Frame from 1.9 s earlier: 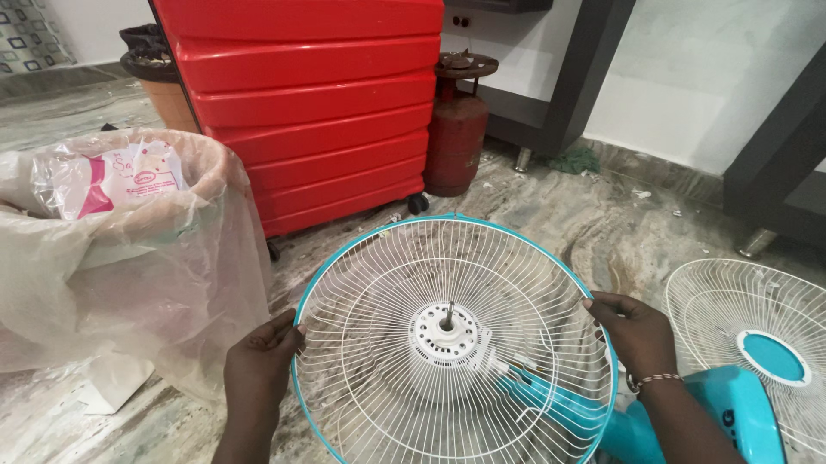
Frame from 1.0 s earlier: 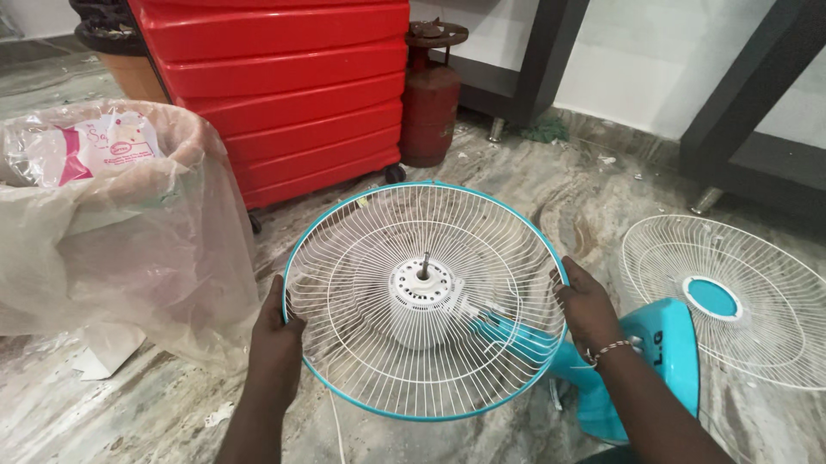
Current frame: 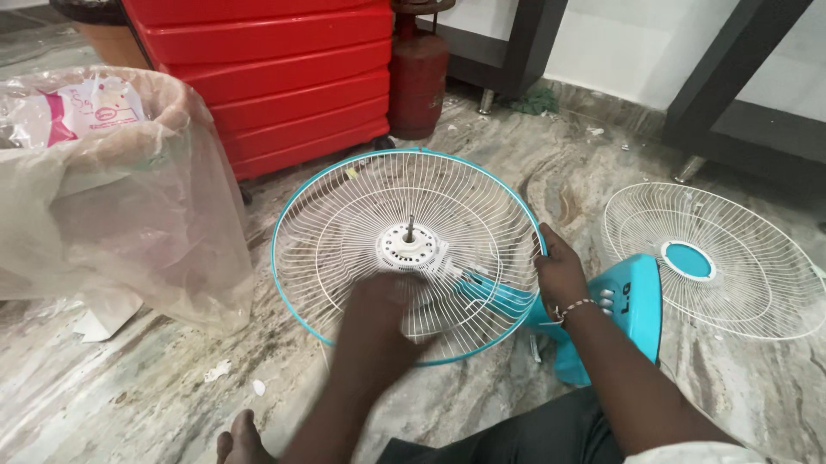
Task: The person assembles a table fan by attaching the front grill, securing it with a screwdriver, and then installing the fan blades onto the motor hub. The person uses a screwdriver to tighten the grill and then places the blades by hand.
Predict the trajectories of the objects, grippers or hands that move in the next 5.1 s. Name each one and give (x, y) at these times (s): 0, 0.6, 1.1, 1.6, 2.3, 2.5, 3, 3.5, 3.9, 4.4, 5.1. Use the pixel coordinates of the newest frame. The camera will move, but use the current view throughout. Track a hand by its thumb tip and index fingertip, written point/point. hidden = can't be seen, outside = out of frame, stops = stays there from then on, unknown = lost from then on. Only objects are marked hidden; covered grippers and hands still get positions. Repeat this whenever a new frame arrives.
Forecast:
teal table fan with white wire grill: (408, 244) (411, 241) (412, 239) (401, 246) (407, 249) (406, 246) (409, 242) (401, 236) (407, 243) (422, 223) (448, 205)
yellow-handled screwdriver: hidden hidden hidden hidden hidden hidden hidden hidden (477, 267) (477, 267) (531, 274)
left hand: (440, 333)/(420, 290) (474, 361)/(479, 344) (472, 352)/(475, 339) (307, 258)/(290, 237) (279, 267)/(268, 282) (276, 269)/(271, 283) (283, 270)/(274, 281) (295, 304)/(295, 320) (324, 319)/(328, 328) (370, 319)/(376, 325) (428, 284)/(407, 299)
right hand: (535, 260)/(539, 226) (536, 252)/(543, 224) (535, 241)/(544, 224) (532, 240)/(543, 219) (548, 224)/(546, 222) (563, 225)/(558, 223) (618, 260)/(664, 236) (585, 183)/(615, 157) (556, 172)/(586, 142) (524, 268)/(522, 267) (487, 280)/(486, 279)

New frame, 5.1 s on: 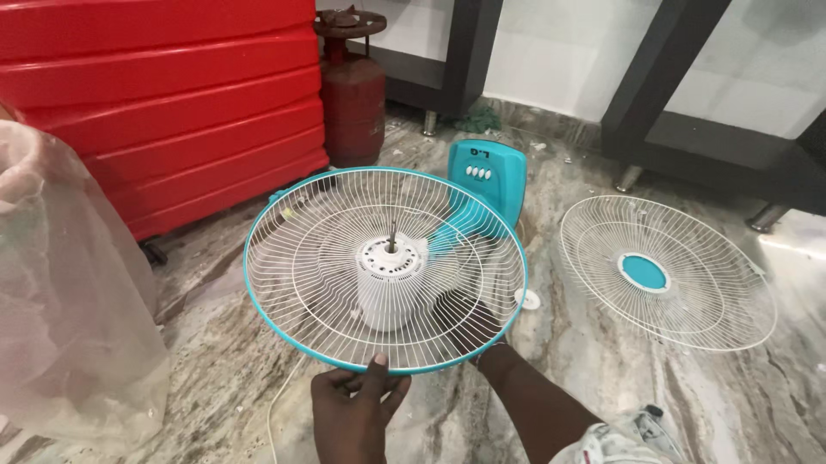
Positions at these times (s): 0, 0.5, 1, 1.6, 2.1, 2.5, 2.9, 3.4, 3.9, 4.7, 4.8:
teal table fan with white wire grill: (390, 256) (400, 249) (410, 244) (413, 242) (410, 244) (408, 246) (405, 241) (404, 247) (421, 249) (429, 246) (427, 246)
yellow-handled screwdriver: (488, 324) (533, 324) (547, 278) (548, 248) (370, 239) (274, 266) (321, 264) (371, 301) (418, 314) (454, 295) (452, 297)
left hand: (377, 353)/(356, 372) (416, 335)/(394, 345) (337, 290)/(357, 337) (313, 279)/(316, 295) (317, 286)/(310, 303) (312, 286)/(295, 276) (322, 283)/(344, 281) (331, 280)/(345, 282) (374, 299)/(348, 257) (393, 319)/(398, 300) (398, 317)/(401, 305)
right hand: (446, 321)/(445, 319) (531, 268)/(522, 294) (527, 277)/(535, 283) (541, 248)/(558, 248) (388, 241)/(377, 213) (283, 267)/(268, 252) (316, 275)/(321, 261) (378, 340)/(391, 314) (458, 332)/(463, 318) (483, 318)/(482, 301) (481, 319)/(482, 302)

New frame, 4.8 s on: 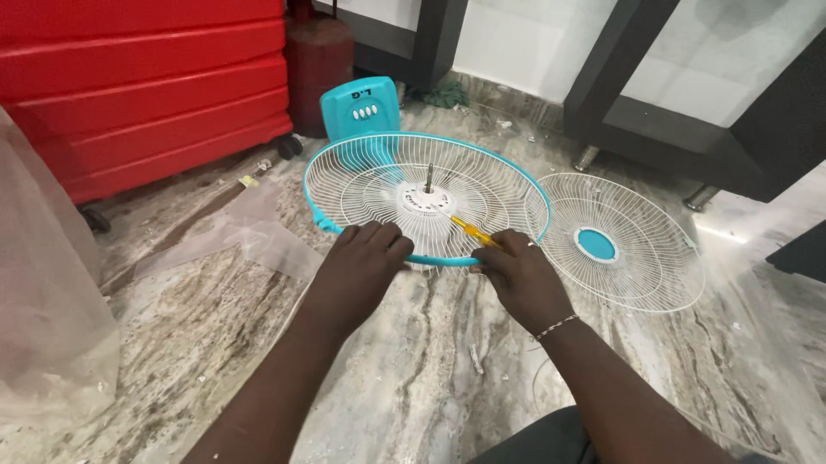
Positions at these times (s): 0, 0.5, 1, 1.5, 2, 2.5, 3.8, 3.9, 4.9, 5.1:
yellow-handled screwdriver: (474, 232) (463, 228) (457, 243) (371, 231) (355, 253) (357, 257) (356, 248) (356, 249) (356, 248) (357, 254)
left hand: (398, 266)/(400, 255) (404, 260)/(405, 258) (333, 241)/(320, 215) (333, 235)/(315, 214) (327, 233)/(315, 215) (326, 235)/(315, 217) (322, 239)/(314, 222) (322, 239)/(314, 221) stops
right hand: (476, 270)/(476, 254) (459, 271)/(463, 260) (457, 280)/(462, 269) (387, 270)/(384, 219) (366, 281)/(363, 244) (362, 280)/(367, 245) (357, 264)/(371, 250) (359, 264)/(373, 247) (356, 258)/(370, 258) (359, 270)/(372, 255)

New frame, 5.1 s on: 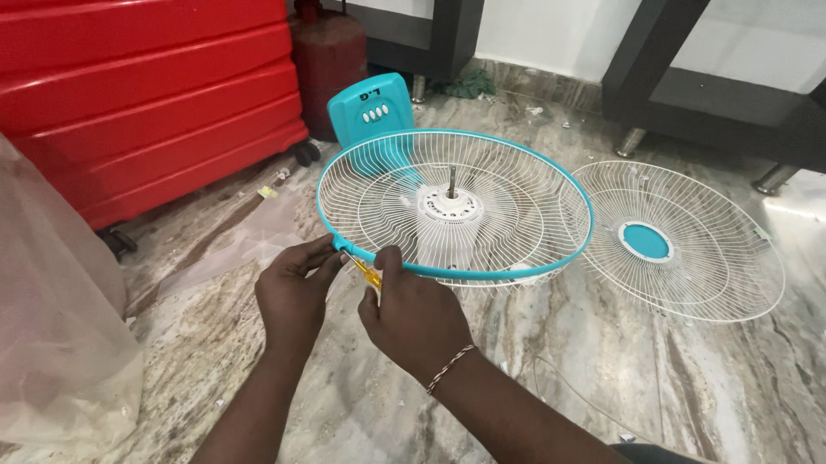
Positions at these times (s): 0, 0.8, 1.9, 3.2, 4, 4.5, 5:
teal table fan with white wire grill: (450, 204) (449, 203) (448, 211) (448, 211) (433, 203) stops
yellow-handled screwdriver: (370, 275) (427, 270) (406, 307) (404, 304) (541, 240) (592, 219) (591, 206)
left hand: (341, 258)/(330, 238) (340, 257)/(327, 238) (332, 256)/(322, 238) (378, 292)/(379, 277) (323, 282)/(334, 263) (340, 286)/(345, 265) (341, 284)/(337, 257)
right hand: (373, 292)/(387, 274) (438, 280)/(422, 257) (423, 301)/(407, 286) (426, 303)/(411, 284) (533, 244)/(539, 230) (563, 221)/(566, 226) (558, 226)/(565, 234)

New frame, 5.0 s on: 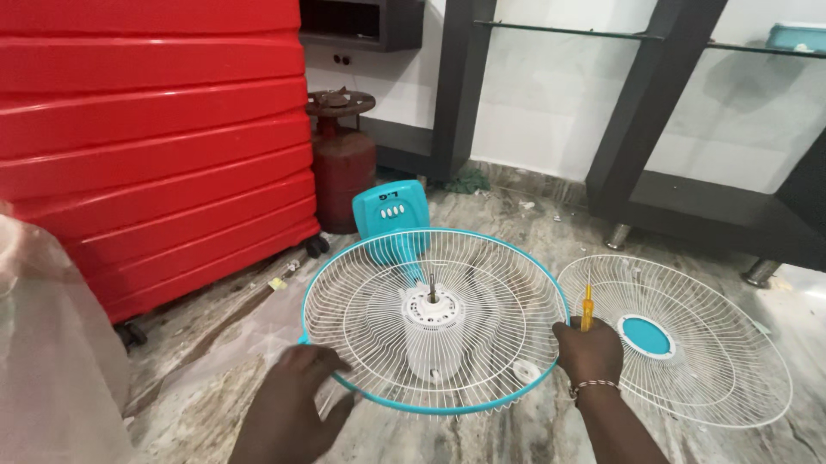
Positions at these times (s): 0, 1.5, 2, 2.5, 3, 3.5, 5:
teal table fan with white wire grill: (432, 307) (425, 319) (418, 337) (418, 332) (427, 326) (429, 329) (422, 329)
yellow-handled screwdriver: (587, 307) (546, 252) (542, 274) (547, 284) (545, 279) (441, 290) (375, 362)
left hand: (346, 396)/(342, 367) (294, 309)/(277, 318) (276, 338)/(267, 352) (280, 362)/(267, 390) (285, 357)/(287, 367) (289, 368)/(299, 368) (289, 345)/(276, 344)
right hand: (557, 327)/(566, 334) (540, 279)/(553, 284) (533, 291)/(546, 303) (542, 301)/(547, 311) (542, 291)/(547, 297) (438, 302)/(453, 291) (380, 375)/(392, 370)

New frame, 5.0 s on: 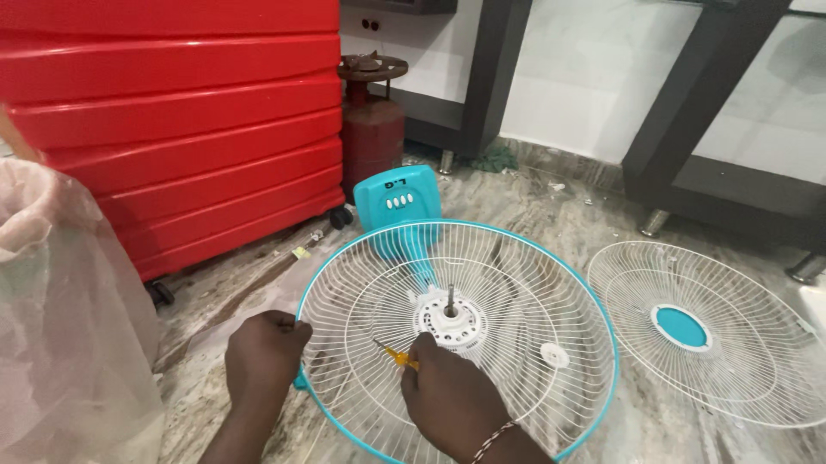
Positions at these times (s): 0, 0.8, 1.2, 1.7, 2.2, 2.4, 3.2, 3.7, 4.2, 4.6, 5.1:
teal table fan with white wire grill: (449, 321) (461, 325) (463, 330) (461, 328) (466, 327) (468, 325) (473, 324) (468, 324) stops
yellow-handled screwdriver: (400, 357) (378, 412) (347, 446) (344, 427) (345, 420) (350, 419) (351, 413) hidden hidden hidden hidden
left hand: (309, 329)/(295, 326) (314, 389)/(311, 346) (314, 384)/(309, 349) (317, 378)/(315, 349) (319, 375)/(317, 347) (321, 374)/(316, 347) (321, 370)/(318, 343) (317, 364)/(317, 343) (323, 346)/(321, 339) (320, 348)/(320, 344) (321, 343)/(320, 346)
right hand: (406, 373)/(418, 367) (376, 437)/(387, 400) outside/(365, 463) (340, 452)/(362, 441) (339, 444)/(363, 433) (341, 441)/(363, 424) (344, 435)/(366, 424) (347, 405)/(363, 406) (353, 405)/(358, 387) (360, 405)/(366, 388) (338, 410)/(354, 402)

